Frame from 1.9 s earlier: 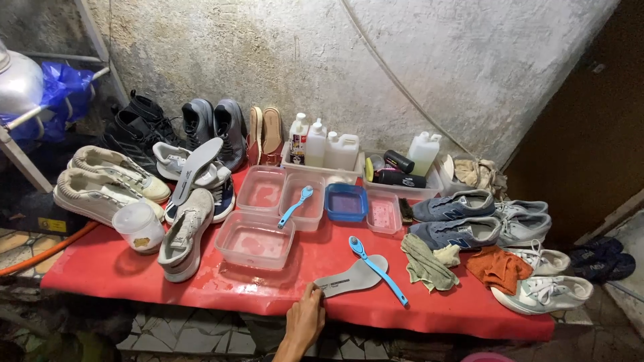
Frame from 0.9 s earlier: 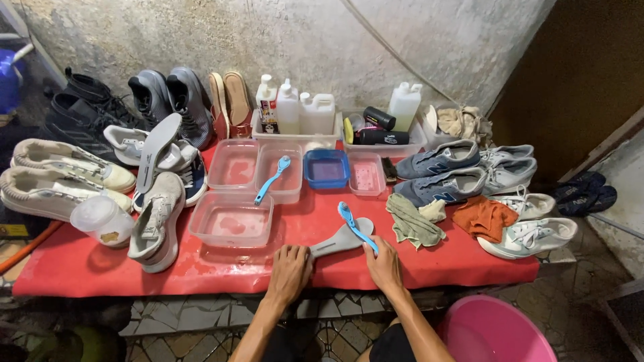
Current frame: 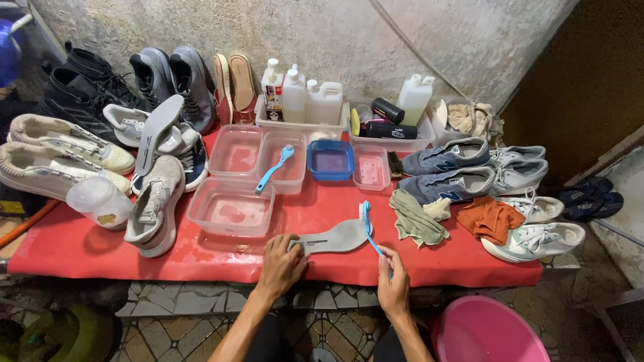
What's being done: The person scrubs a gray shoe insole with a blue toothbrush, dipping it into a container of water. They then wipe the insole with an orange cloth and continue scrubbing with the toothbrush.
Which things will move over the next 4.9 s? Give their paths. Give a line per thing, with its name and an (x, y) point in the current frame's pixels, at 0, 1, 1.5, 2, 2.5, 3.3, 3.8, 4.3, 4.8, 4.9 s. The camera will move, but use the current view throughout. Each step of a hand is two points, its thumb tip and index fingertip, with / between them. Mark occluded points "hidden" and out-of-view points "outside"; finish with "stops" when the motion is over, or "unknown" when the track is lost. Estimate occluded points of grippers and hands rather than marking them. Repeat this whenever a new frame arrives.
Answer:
gray shoe insole: (332, 239) (318, 235) (331, 242) (347, 214) (344, 236) (324, 243) (321, 242) (327, 242) (333, 240) (335, 240)
blue toothbrush: (372, 241) (357, 220) (371, 221) (390, 229) (398, 242) (258, 164) (247, 155) (317, 183) (351, 248) (370, 238)
left hand: (308, 256)/(301, 251) (302, 243)/(307, 233) (315, 272)/(315, 247) (326, 240)/(337, 224) (324, 245)/(322, 243) (314, 252)/(319, 244) (310, 256)/(317, 241) (310, 257)/(307, 226) (313, 256)/(301, 232) (313, 256)/(302, 233)
right hand: (382, 257)/(378, 248) (345, 227)/(353, 226) (352, 236)/(368, 218) (385, 244)/(388, 235) (399, 256)/(401, 249) (267, 163)/(263, 163) (252, 156)/(248, 158) (327, 196)/(318, 185) (368, 259)/(358, 246) (375, 252)/(370, 239)

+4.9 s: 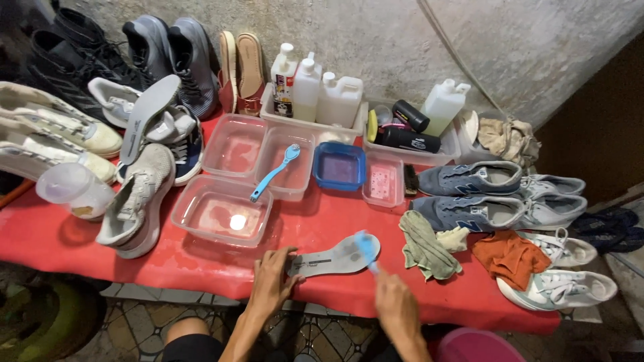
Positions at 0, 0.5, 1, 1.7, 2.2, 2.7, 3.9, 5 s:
blue toothbrush: (373, 265) (363, 263) (360, 262) (348, 280) (350, 286) (353, 286) (354, 279) (376, 265)
left hand: (307, 275)/(297, 247) (306, 276)/(296, 253) (301, 276)/(297, 258) (300, 276)/(298, 266) (305, 276)/(299, 267) (303, 275)/(299, 267) (302, 276)/(297, 274) (302, 276)/(297, 273)
right hand: (377, 282)/(373, 264) (371, 277)/(366, 259) (371, 281)/(361, 268) (364, 299)/(355, 287) (366, 303)/(359, 289) (368, 308)/(361, 291) (370, 292)/(362, 281) (381, 282)/(375, 269)

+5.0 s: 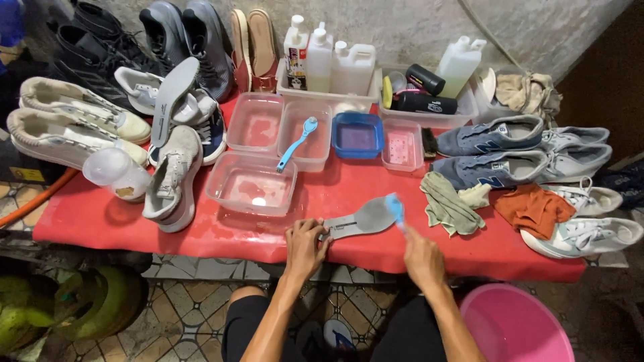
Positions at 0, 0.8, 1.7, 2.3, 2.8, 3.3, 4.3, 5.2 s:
gray shoe insole: (357, 222) (360, 221) (359, 222) (358, 222) (358, 220) (360, 221) (348, 225) (337, 227)
blue toothbrush: (401, 224) (392, 216) (378, 232) (359, 238) (378, 235) (381, 244) (348, 177) (265, 123)
left hand: (331, 240)/(326, 238) (331, 240)/(326, 238) (332, 237)/(324, 226) (331, 241)/(318, 221) (333, 240)/(320, 226) (333, 241)/(320, 226) (328, 245)/(321, 228) (319, 243)/(315, 222)
right hand: (407, 239)/(401, 229) (399, 232)/(391, 223) (380, 253)/(370, 236) (371, 251)/(366, 237) (378, 257)/(376, 243) (381, 266)/(379, 250) (356, 190)/(355, 179) (278, 130)/(274, 128)

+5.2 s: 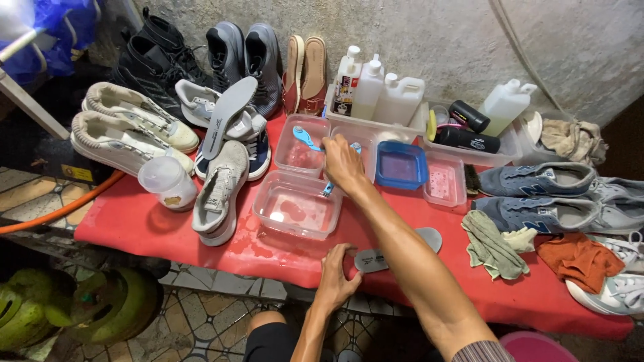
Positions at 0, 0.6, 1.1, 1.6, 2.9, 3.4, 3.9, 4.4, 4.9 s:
gray shoe insole: (380, 258) (403, 251) (409, 252) stops
blue toothbrush: (316, 148) (412, 263) (402, 271) (405, 269) (382, 284) (386, 274) (386, 286) (391, 295) (401, 293)
right hand: (328, 155)/(324, 153) (422, 279)/(410, 259) (408, 292)/(398, 278) (408, 293)/(396, 276) (396, 308)/(387, 280) (395, 301)/(388, 275) (402, 310)/(396, 283) (407, 322)/(402, 294) (411, 321)/(406, 296)

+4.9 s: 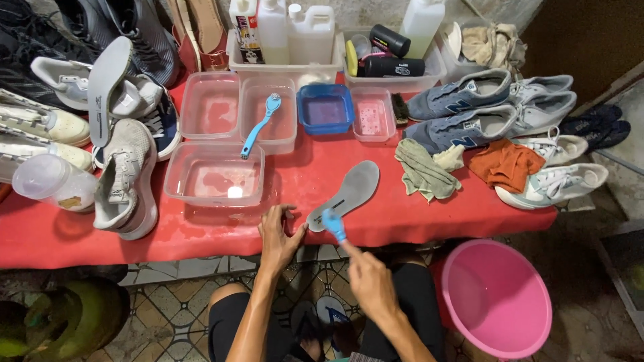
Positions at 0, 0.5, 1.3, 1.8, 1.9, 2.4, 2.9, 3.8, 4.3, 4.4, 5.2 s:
blue toothbrush: (342, 238) (340, 234) (356, 211) (350, 219) (327, 237) (325, 234) (328, 235) (344, 218) (338, 219) (322, 235) (339, 231)
left hand: (308, 225)/(297, 212) (307, 225)/(303, 224) (308, 238)/(303, 217) (301, 241)/(302, 215) (299, 241)/(301, 215) (300, 239)/(301, 216) (309, 237)/(303, 221) (308, 229)/(301, 222) (305, 232)/(302, 222) (303, 231)/(302, 220) (297, 233)/(303, 219)
right hand: (355, 262)/(348, 240) (349, 262)/(341, 238) (362, 239)/(352, 223) (351, 249)/(340, 230) (345, 255)/(332, 238) (348, 250)/(334, 234) (351, 250)/(337, 236) (349, 243)/(339, 226) (345, 244)/(333, 228) (340, 249)/(330, 232) (350, 251)/(343, 233)

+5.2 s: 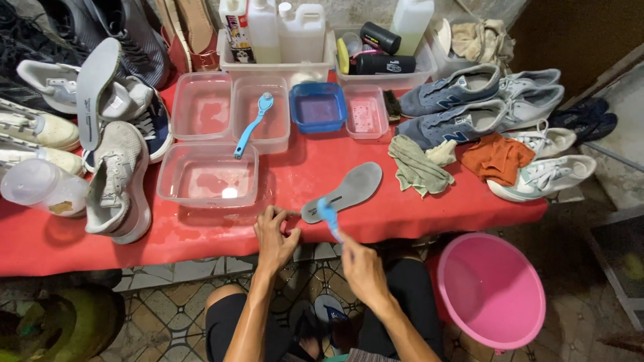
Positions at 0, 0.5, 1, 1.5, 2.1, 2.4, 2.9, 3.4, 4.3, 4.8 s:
blue toothbrush: (334, 228) (341, 227) (327, 226) (325, 225) (324, 223) (320, 230) (316, 232) (333, 220) (323, 229) (327, 234)
right hand: (346, 248)/(338, 230) (352, 247)/(344, 230) (338, 244)/(330, 231) (336, 239)/(326, 226) (332, 240)/(325, 223) (332, 247)/(322, 226) (326, 256)/(320, 231) (340, 242)/(334, 221) (337, 254)/(330, 230) (340, 257)/(334, 235)

